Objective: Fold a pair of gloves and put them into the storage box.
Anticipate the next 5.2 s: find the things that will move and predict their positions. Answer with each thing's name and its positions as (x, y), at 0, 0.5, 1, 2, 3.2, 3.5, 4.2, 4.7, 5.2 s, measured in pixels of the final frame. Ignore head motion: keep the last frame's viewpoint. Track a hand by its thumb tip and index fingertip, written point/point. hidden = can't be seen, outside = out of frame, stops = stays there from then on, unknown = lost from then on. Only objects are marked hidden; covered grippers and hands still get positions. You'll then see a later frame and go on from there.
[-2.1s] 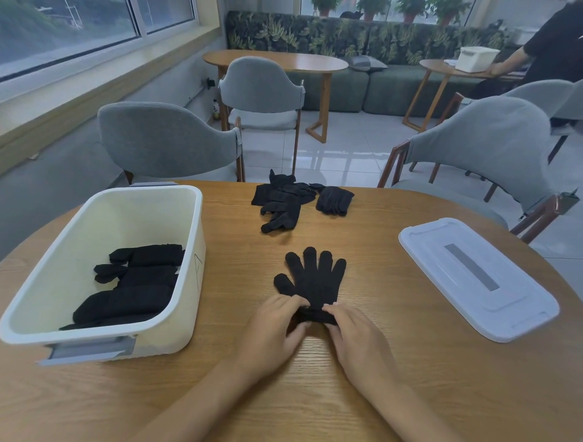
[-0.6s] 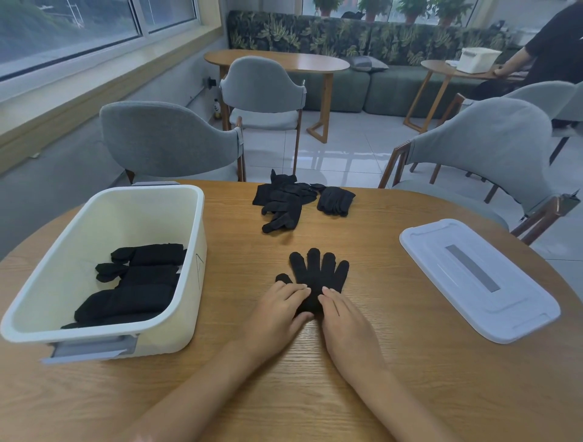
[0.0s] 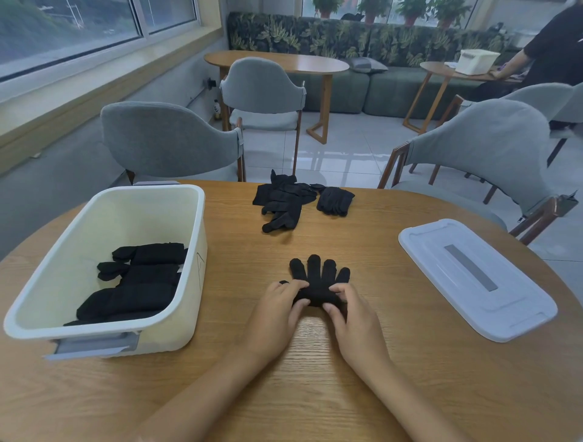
pair of black knit gloves: (318, 287) (318, 284) (316, 286) (316, 292) (315, 295) (314, 299) (238, 258) (133, 250) (142, 257)
left hand: (307, 297)/(310, 282) (310, 281)/(305, 273) (307, 284)/(309, 279) (310, 295)/(311, 281) (308, 285)/(316, 275) (304, 288)/(305, 289) (230, 242)/(234, 242) (126, 238)/(127, 237) (133, 247)/(141, 242)
right hand: (326, 304)/(328, 291) (326, 286)/(333, 278) (336, 307)/(324, 287) (324, 296)/(319, 288) (325, 296)/(317, 278) (322, 300)/(311, 287) (248, 258)/(241, 243) (155, 244)/(141, 228) (153, 256)/(154, 247)

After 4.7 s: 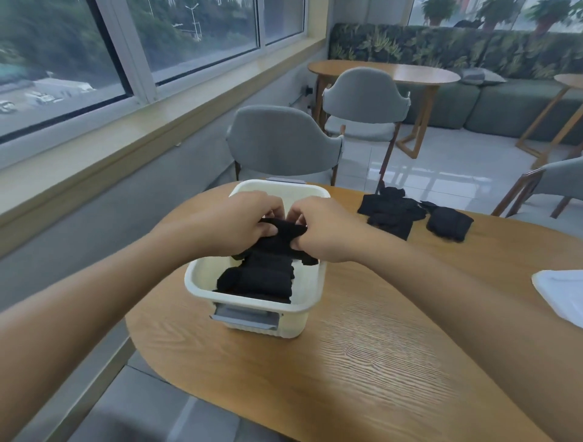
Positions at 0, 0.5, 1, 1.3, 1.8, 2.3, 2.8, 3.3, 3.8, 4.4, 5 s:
pair of black knit gloves: (280, 240) (266, 246) (265, 259) stops
black knit glove: (401, 226) (401, 226) (401, 226) (401, 226) (401, 226) (401, 226) (401, 226) (401, 226) (399, 220) (419, 262) (422, 316)
black knit glove: (394, 225) (394, 225) (394, 225) (394, 225) (394, 225) (394, 225) (394, 225) (394, 225) (391, 226) (407, 249) (406, 275)
left hand: (276, 229)/(278, 228) (261, 236)/(265, 232) (260, 249)/(264, 241) (260, 248)/(260, 250) (279, 213)/(267, 217) (375, 226)/(364, 221) (397, 294)/(387, 263) (366, 295)/(359, 269) stops
right hand: (297, 238)/(284, 222) (276, 247)/(275, 239) (272, 263)/(277, 255) (276, 260)/(277, 264) (299, 216)/(291, 216) (409, 235)/(402, 236) (434, 295)/(427, 289) (403, 273)/(397, 249) (415, 232)/(414, 216) (464, 225)/(476, 198) (431, 315)/(426, 299)

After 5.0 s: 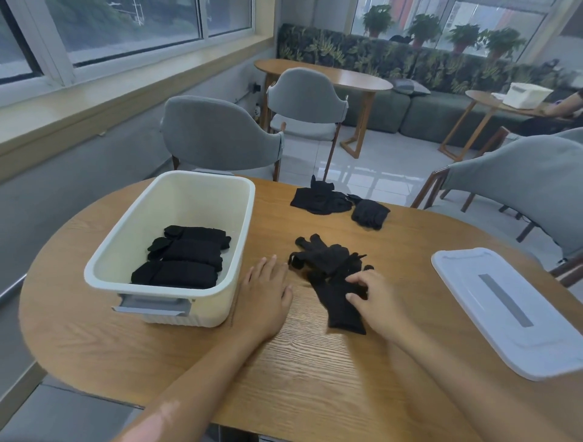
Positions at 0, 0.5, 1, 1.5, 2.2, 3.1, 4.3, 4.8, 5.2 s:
black knit glove: (341, 296) (330, 308) (341, 300) (341, 300) (345, 304) (339, 318) stops
black knit glove: (328, 261) (322, 256) (333, 237) (357, 232) (390, 269) (368, 279) (337, 312) stops
left hand: (289, 282)/(285, 259) (289, 282)/(285, 261) (288, 281)/(285, 259) (289, 281)/(286, 259) (343, 324)/(344, 291) (325, 349)/(333, 324) (326, 348)/(332, 322) (318, 331)/(320, 313) (331, 341)/(338, 322)
right hand: (347, 294)/(343, 280) (330, 283)/(321, 269) (342, 236)/(344, 228) (373, 237)/(372, 229) (409, 293)/(400, 266) (376, 285)/(367, 268) (346, 349)/(337, 335) (345, 345)/(336, 336) (351, 322)/(339, 306)

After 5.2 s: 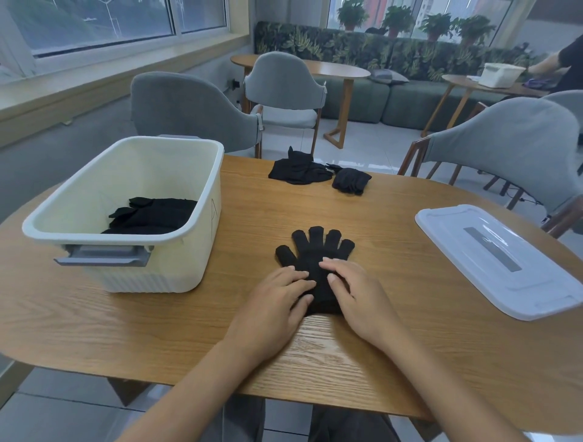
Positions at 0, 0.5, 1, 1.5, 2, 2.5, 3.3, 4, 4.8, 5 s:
black knit glove: (318, 273) (317, 272) (317, 279) (319, 272) (320, 269) (320, 265) (321, 262) (324, 263) (333, 274) (331, 275)
black knit glove: (316, 265) (315, 264) (309, 267) (318, 264) (321, 263) (320, 260) (321, 257) (324, 258) (334, 270) (333, 269)
left hand: (310, 293)/(317, 275) (323, 306)/(318, 273) (322, 306)/(317, 273) (322, 306)/(313, 291) (325, 308)/(318, 288) (312, 272)/(310, 270) (311, 271)/(315, 263) (318, 281)/(319, 263) (327, 269)/(319, 262) (324, 269)/(326, 270)
right hand: (332, 275)/(318, 261) (327, 263)/(319, 237) (307, 259)/(295, 238) (343, 289)/(329, 275) (337, 302)/(329, 289) (332, 276)/(331, 273) (332, 290)/(327, 279) (335, 279)/(332, 273) (343, 271)/(349, 277) (339, 285)/(337, 276)

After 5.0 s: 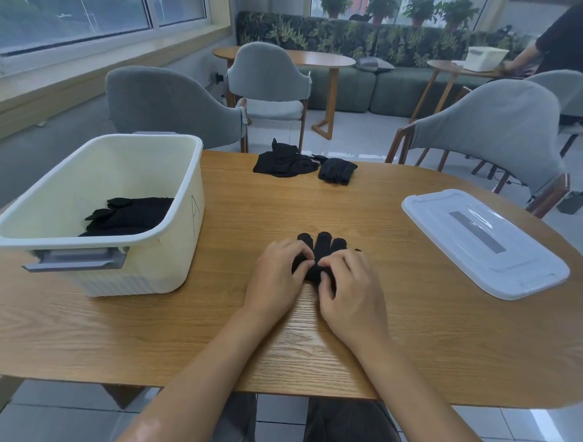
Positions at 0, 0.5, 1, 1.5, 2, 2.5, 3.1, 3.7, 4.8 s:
black knit glove: (318, 266) (318, 269) (318, 270) (322, 263) (323, 263) (321, 263) (249, 207) (114, 157) (141, 203)
black knit glove: (319, 261) (318, 264) (318, 266) (322, 259) (323, 259) (321, 259) (249, 203) (113, 153) (140, 199)
left hand: (311, 261)/(312, 261) (316, 289)/(313, 262) (304, 278)/(308, 261) (314, 248)/(308, 251) (313, 252)/(319, 242) (313, 251)/(316, 248) (248, 187)/(248, 187) (115, 146)/(121, 126) (139, 193)/(141, 186)
right hand: (326, 276)/(323, 267) (327, 278)/(320, 260) (326, 287)/(324, 267) (331, 251)/(336, 256) (331, 255)/(342, 246) (329, 257)/(329, 255) (266, 197)/(269, 200) (146, 146)/(149, 150) (158, 202)/(163, 194)

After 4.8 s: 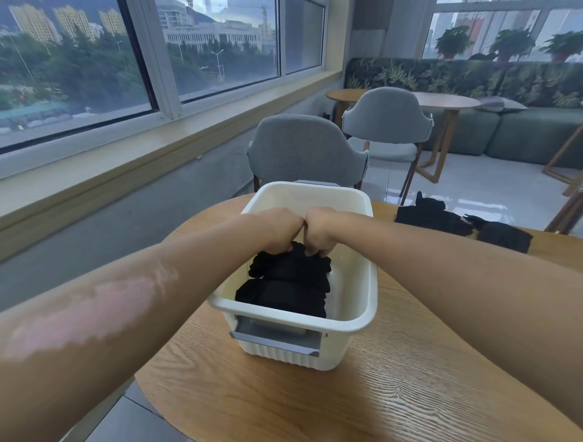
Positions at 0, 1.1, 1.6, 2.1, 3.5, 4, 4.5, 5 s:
black knit glove: (504, 236) (504, 236) (504, 236) (503, 240) outside (449, 395) (446, 398) (468, 398)
black knit glove: (503, 242) (503, 242) (503, 242) (503, 246) outside stops
left hand: (292, 241)/(292, 234) (473, 251)/(447, 245) (462, 324)/(435, 282) (444, 317)/(427, 287) (446, 317)/(427, 287) (443, 316)/(424, 288) (432, 300)/(443, 309) (501, 412)/(486, 414)
right hand: (307, 253)/(315, 247) (518, 235)/(518, 239) (532, 316)/(527, 298) (535, 260)/(525, 238) outside (568, 326)/(549, 333) (469, 366)/(446, 330) (465, 336)/(473, 339)

